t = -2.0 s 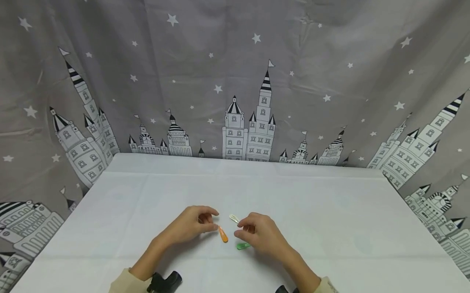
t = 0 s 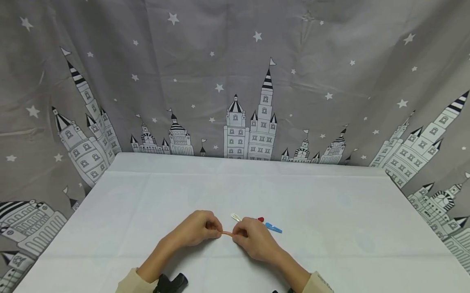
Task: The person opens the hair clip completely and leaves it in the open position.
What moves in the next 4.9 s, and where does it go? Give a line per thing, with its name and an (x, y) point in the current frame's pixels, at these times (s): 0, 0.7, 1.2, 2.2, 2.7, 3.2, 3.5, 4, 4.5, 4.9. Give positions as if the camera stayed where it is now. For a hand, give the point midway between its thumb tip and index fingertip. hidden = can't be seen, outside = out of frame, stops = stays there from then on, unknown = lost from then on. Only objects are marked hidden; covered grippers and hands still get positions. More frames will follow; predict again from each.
orange hair clip: (227, 233) (228, 231) (229, 225) (224, 225) (226, 229) (226, 234) (227, 237) (228, 241) (228, 246) (228, 249)
left hand: (213, 232) (214, 230) (216, 225) (214, 226) (216, 230) (215, 235) (216, 240) (217, 245) (216, 249) (216, 252)
right hand: (224, 237) (224, 234) (226, 229) (217, 228) (221, 233) (221, 236) (221, 240) (222, 244) (222, 247) (222, 250)

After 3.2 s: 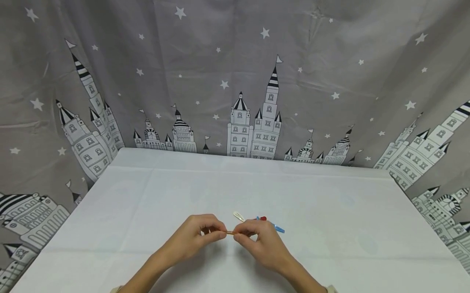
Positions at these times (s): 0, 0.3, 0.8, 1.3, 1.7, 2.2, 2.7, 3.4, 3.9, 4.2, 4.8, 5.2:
orange hair clip: (230, 233) (230, 236) (232, 240) (231, 244) (231, 248) (232, 250) (231, 244) (230, 240) (228, 232) (224, 225) (216, 218) (215, 217)
left hand: (219, 233) (219, 238) (221, 243) (220, 248) (220, 251) (221, 251) (220, 246) (218, 241) (215, 234) (211, 227) (204, 217) (202, 217)
right hand: (224, 235) (224, 238) (226, 242) (225, 246) (225, 248) (227, 251) (227, 246) (227, 242) (226, 234) (221, 227) (214, 219) (212, 218)

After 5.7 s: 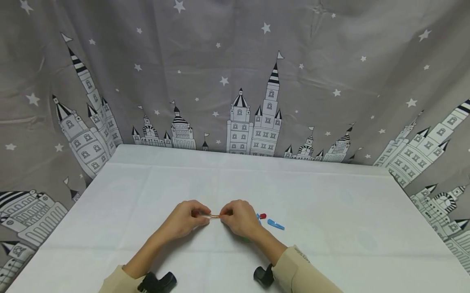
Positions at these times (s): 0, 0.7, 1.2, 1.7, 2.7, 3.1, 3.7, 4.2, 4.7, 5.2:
left hand: (201, 216) (201, 217) (201, 217) (201, 215) (212, 207) (224, 207) (228, 210) (227, 213) (226, 214) (226, 217)
right hand: (212, 216) (212, 217) (212, 218) (213, 215) (236, 212) (239, 213) (237, 216) stops

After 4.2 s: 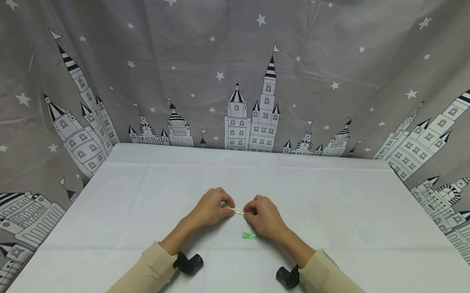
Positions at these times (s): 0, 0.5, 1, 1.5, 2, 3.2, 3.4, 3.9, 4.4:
cream hair clip: (238, 211) (238, 213) (238, 214) (239, 213) (238, 213) (242, 218) (242, 226) (238, 238) (238, 239)
left hand: (225, 210) (224, 212) (224, 214) (225, 213) (224, 213) (228, 218) (228, 224) (224, 238) (226, 239)
right hand: (236, 213) (236, 214) (237, 215) (237, 215) (237, 215) (241, 221) (241, 228) (235, 242) (235, 243)

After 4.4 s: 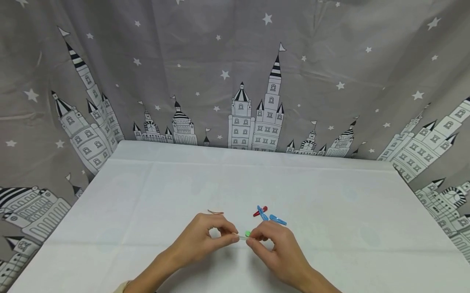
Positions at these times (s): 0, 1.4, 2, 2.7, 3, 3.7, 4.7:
cream hair clip: (242, 238) (247, 234) (247, 237) (246, 239) (244, 240) (239, 241) (217, 227)
left hand: (230, 237) (236, 234) (236, 239) (232, 239) (230, 239) (225, 240) (202, 227)
right hand: (239, 241) (243, 238) (243, 241) (240, 241) (239, 242) (234, 244) (213, 229)

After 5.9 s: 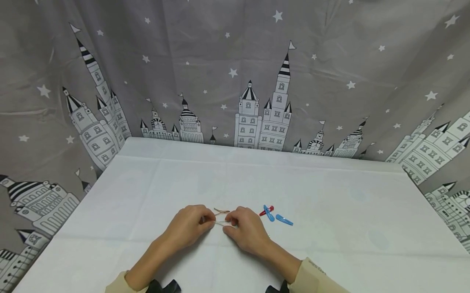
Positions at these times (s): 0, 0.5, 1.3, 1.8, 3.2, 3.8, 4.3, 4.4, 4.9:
left hand: (206, 222) (205, 222) (205, 222) (205, 220) (237, 226) (244, 230) (246, 231) stops
right hand: (216, 224) (217, 225) (217, 225) (217, 225) (263, 226) (260, 231) (259, 236) stops

